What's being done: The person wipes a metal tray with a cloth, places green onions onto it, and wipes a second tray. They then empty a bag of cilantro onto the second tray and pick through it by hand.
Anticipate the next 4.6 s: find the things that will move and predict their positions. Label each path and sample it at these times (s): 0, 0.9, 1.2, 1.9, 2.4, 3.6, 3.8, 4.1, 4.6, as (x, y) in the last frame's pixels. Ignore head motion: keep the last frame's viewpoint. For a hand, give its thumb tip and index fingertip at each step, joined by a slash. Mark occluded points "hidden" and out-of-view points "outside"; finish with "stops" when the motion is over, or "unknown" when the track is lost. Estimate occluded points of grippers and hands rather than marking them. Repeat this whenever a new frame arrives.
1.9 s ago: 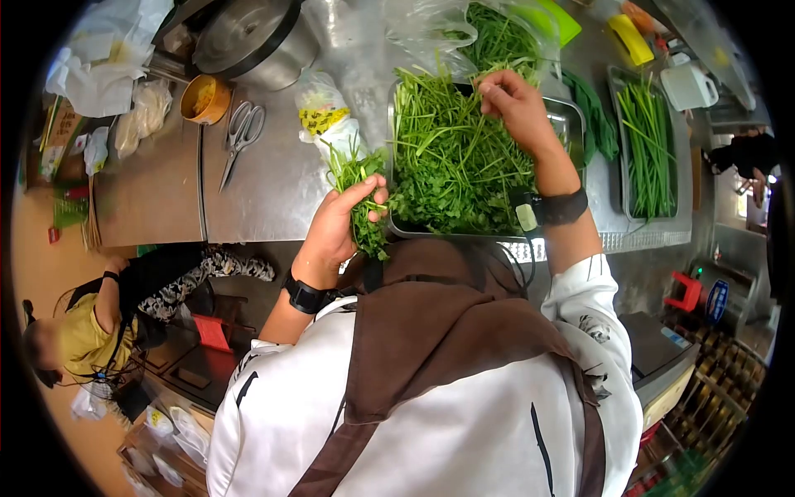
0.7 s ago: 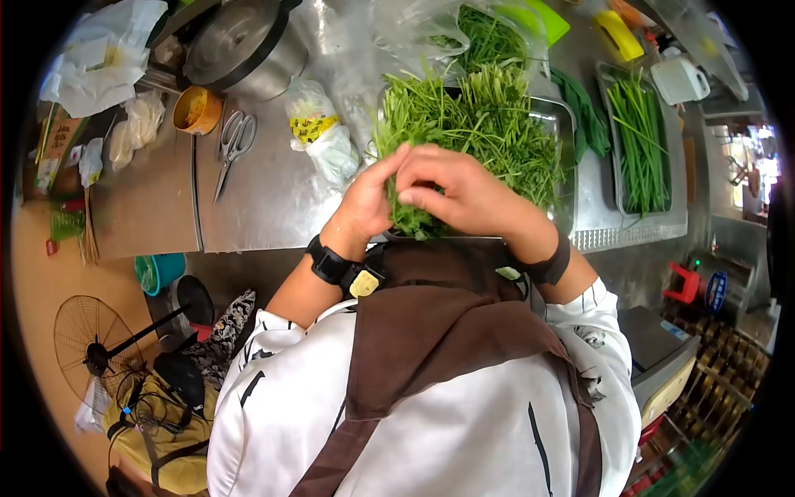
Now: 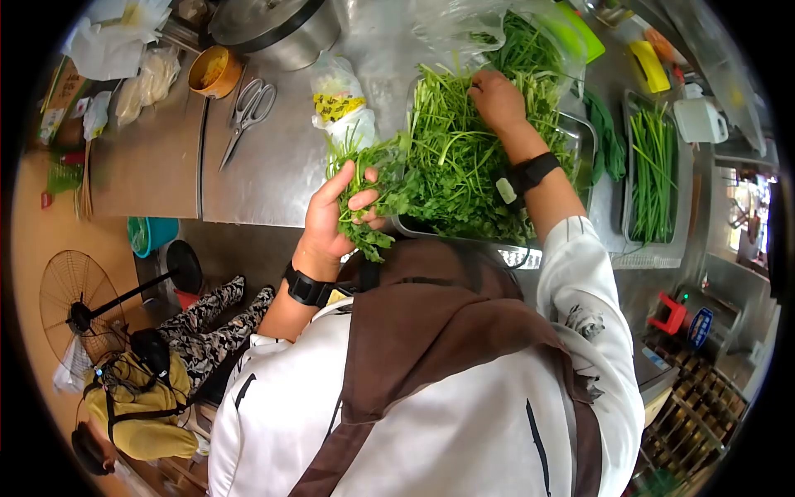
large metal tray: (494, 168) (494, 168) (494, 168) (494, 168) (495, 170) (492, 172) (495, 170) (484, 174) (559, 215)
pile of cilantro: (478, 158) (478, 158) (478, 158) (478, 158) (486, 163) (479, 162) (476, 159) (463, 150) (524, 165)
small bunch of cilantro sprigs: (363, 196) (387, 195) (396, 196) (420, 199) (439, 186) (372, 162) (378, 169) (373, 173) (389, 145)
left hand: (346, 157)/(368, 172) (376, 147)/(406, 148) (401, 160)/(412, 163) (436, 167)/(448, 171) (461, 163)/(471, 164) (384, 156)/(386, 153) (391, 166)/(386, 160) (394, 171)/(384, 175) (404, 180)/(406, 140)
right hand: (474, 85)/(478, 82) (395, 208)/(391, 197) (455, 226)/(449, 215) (613, 170)/(609, 164) (592, 171)/(600, 161) (550, 203)/(569, 174) (578, 195)/(595, 184) (572, 207)/(582, 209) (633, 289)/(633, 289)

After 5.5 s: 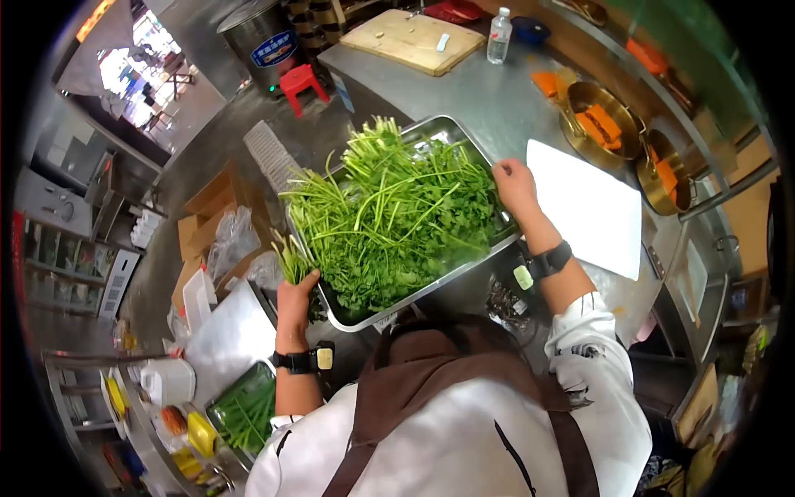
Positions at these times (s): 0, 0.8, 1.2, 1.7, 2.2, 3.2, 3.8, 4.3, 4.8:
large metal tray: (404, 224) (449, 97) (451, 90) (435, 57) (435, 57) (455, 97) (466, 109) stops
pile of cilantro: (395, 221) (447, 107) (453, 102) (446, 80) (450, 79) (463, 76) stops
small bunch of cilantro sprigs: (298, 271) (368, 99) (386, 99) (371, 95) (389, 92) (390, 90) (391, 69) (420, 81) (409, 76)
left hand: (318, 268)/(317, 264) (380, 105)/(379, 109) (397, 101)/(398, 105) (382, 95)/(377, 99) (400, 93)/(394, 98) (400, 92)/(393, 96) (401, 68)/(403, 75) (435, 68)/(440, 76) (420, 70)/(424, 76)
right hand: (496, 161)/(498, 163) (531, 111)/(534, 113) (523, 114)/(531, 112) (469, 87)/(482, 72) (496, 83)/(508, 79) (520, 103)/(535, 105) (492, 85)/(493, 85) (443, 66)/(446, 64) (500, 75)/(499, 73)

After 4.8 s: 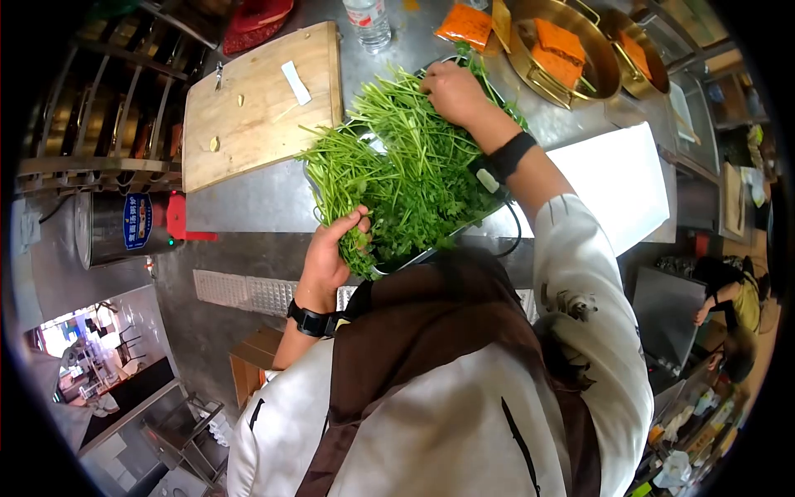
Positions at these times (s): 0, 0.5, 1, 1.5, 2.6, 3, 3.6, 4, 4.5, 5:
small bunch of cilantro sprigs: (350, 234) (332, 228) (376, 243) (314, 235) (338, 224) (338, 224) (373, 236) (343, 234) (362, 232) (341, 226)
left hand: (352, 209)/(361, 207) (335, 205)/(348, 201) (374, 200)/(384, 198) (320, 229)/(333, 218) (342, 205)/(352, 204) (342, 208)/(352, 206) (369, 197)/(379, 193) (347, 208)/(354, 206) (359, 202)/(375, 194) (345, 205)/(351, 205)
right hand: (433, 87)/(427, 82) (448, 42)/(447, 45) (387, 250)/(383, 243) (441, 144)/(454, 143) (493, 139)/(502, 142) (527, 120)/(524, 120) (405, 211)/(404, 202) (459, 160)/(459, 154) (450, 156)/(450, 155) (458, 165)/(457, 157)

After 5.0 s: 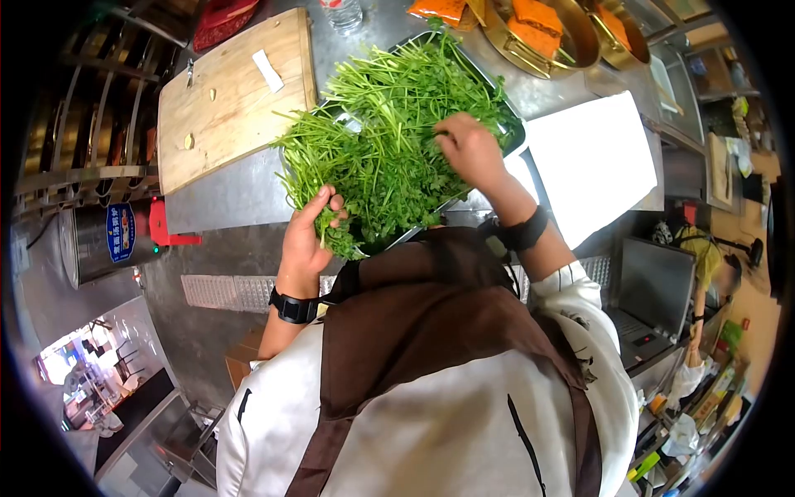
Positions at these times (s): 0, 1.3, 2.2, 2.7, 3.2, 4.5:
small bunch of cilantro sprigs: (322, 209) (308, 215) (262, 212) (288, 213) (316, 204) (273, 225)
left hand: (324, 186)/(330, 187) (304, 198)/(313, 182) (232, 208)/(245, 203) (268, 192)/(282, 193) (306, 180)/(317, 174) (255, 210)/(259, 211)
right hand: (439, 138)/(438, 129) (348, 189)/(350, 182) (480, 118)/(484, 106) (446, 92)/(448, 89) (481, 65)/(474, 61) (470, 141)/(469, 128)

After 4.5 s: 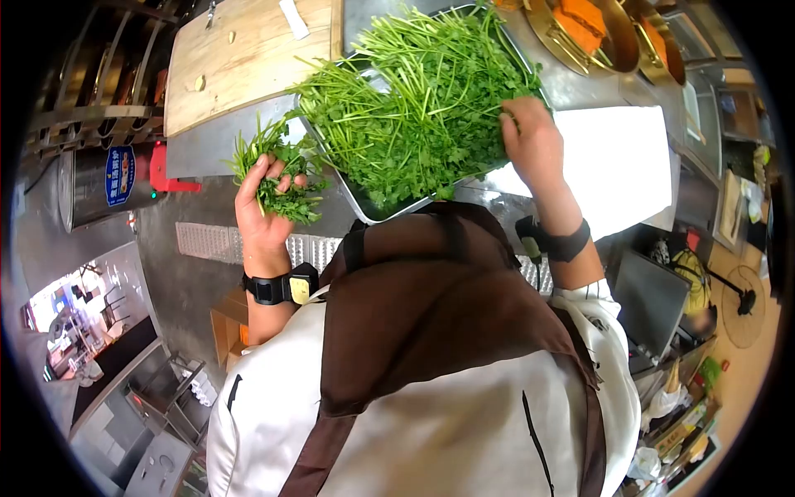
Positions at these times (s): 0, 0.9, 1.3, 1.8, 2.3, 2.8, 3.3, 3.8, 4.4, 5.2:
small bunch of cilantro sprigs: (278, 174) (314, 189) (287, 195) (265, 202) (269, 195) (270, 197) (230, 215) (252, 202) (254, 210) (262, 203)
left hand: (261, 155)/(265, 157) (320, 166)/(338, 154) (281, 179)/(292, 169) (257, 186)/(265, 180) (261, 177)/(268, 174) (259, 181)/(266, 176) (209, 199)/(215, 194) (238, 184)/(245, 180) (248, 191)/(255, 187) (259, 181)/(267, 178)
right hand: (503, 117)/(505, 104) (373, 163)/(372, 160) (360, 172)/(360, 145) (372, 144)/(365, 114) (431, 113)/(435, 102) (368, 126)/(359, 107) (439, 97)/(439, 84) (399, 153)/(402, 149) (358, 131)/(345, 121) (357, 108)/(357, 105)

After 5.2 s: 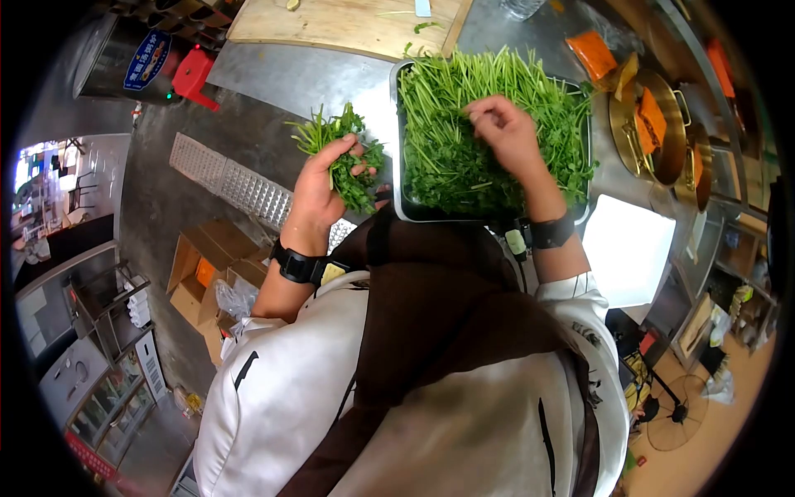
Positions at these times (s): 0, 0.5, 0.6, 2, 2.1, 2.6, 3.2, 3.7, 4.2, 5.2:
small bunch of cilantro sprigs: (340, 157) (336, 162) (335, 164) (382, 173) (379, 173) (319, 162) (310, 162) (315, 164) (330, 164) (359, 164)
left hand: (349, 133)/(356, 134) (344, 140)/(353, 142) (343, 141)/(351, 142) (386, 148)/(404, 144) (390, 151)/(403, 151) (307, 139)/(312, 141) (289, 137)/(295, 137) (306, 133)/(308, 138) (336, 144)/(342, 147) (368, 147)/(380, 145)
right hand: (470, 115)/(471, 113) (430, 134)/(419, 127) (430, 133)/(421, 129) (417, 157)/(410, 150) (415, 168)/(405, 160) (420, 146)/(411, 138) (406, 104)/(411, 102) (440, 92)/(440, 93) (413, 101)/(414, 95) (408, 134)/(397, 127)

